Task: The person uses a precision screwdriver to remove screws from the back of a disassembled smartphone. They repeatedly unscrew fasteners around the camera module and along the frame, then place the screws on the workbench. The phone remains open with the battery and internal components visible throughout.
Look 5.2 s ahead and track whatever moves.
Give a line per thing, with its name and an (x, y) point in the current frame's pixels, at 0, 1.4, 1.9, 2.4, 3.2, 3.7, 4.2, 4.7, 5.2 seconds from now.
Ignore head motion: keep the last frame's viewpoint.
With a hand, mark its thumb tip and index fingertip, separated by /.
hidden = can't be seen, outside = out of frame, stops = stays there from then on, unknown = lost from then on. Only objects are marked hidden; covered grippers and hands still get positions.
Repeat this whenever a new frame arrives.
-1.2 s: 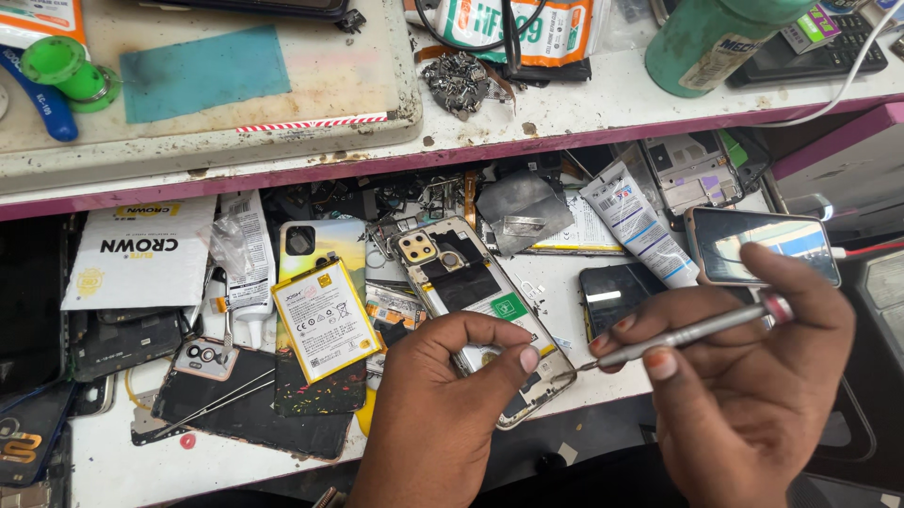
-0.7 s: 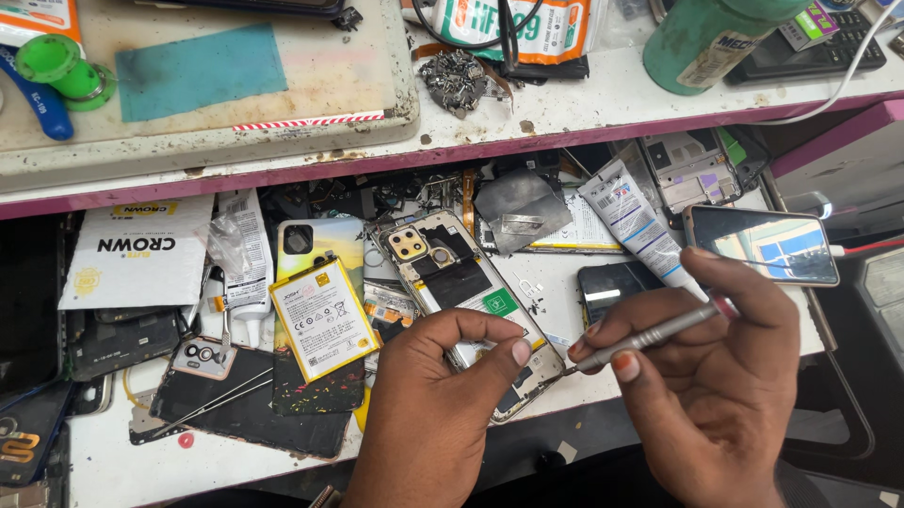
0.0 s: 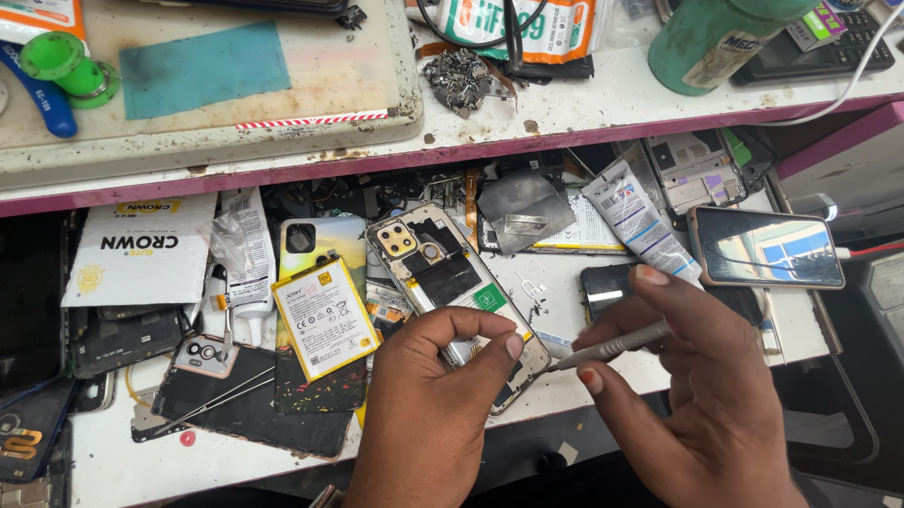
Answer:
open smartphone with exposed internals: (456, 303) (450, 302) (452, 304) (451, 304) (484, 311) (484, 313) (506, 325) (487, 314) (471, 304)
silver precision screwdriver with red cap: (619, 344) (613, 346) (616, 350) (617, 349) (658, 318) (650, 321) (661, 323) (667, 327) (639, 335)
left hand: (515, 342)/(513, 333) (503, 332)/(508, 326) (501, 330)/(509, 330) (500, 330)/(508, 330) (524, 339)/(529, 335) (520, 339)/(528, 337) (525, 344)/(535, 342) (493, 321)/(522, 312) (484, 316)/(516, 305)
right hand: (589, 379)/(647, 278) (589, 362)/(628, 324) (581, 364)/(620, 327) (576, 366)/(615, 319) (639, 311)/(697, 275) (631, 314)/(693, 281) (638, 316)/(709, 278) (638, 315)/(728, 262) (607, 336)/(678, 274)

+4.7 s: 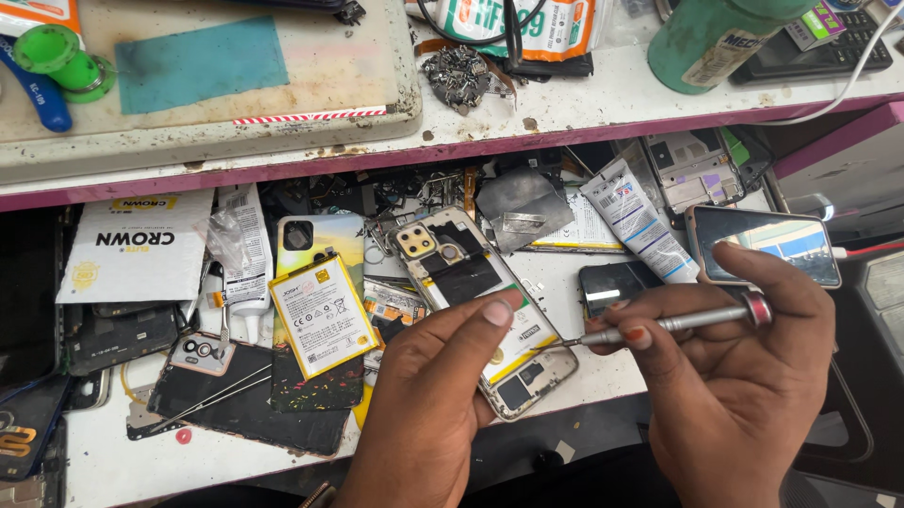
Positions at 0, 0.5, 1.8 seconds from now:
open smartphone with exposed internals: (484, 312) (469, 303) (464, 307)
silver precision screwdriver with red cap: (664, 326) (636, 333) (625, 327)
right hand: (635, 314)/(725, 261) (605, 334)/(676, 272) (592, 341)/(626, 302)

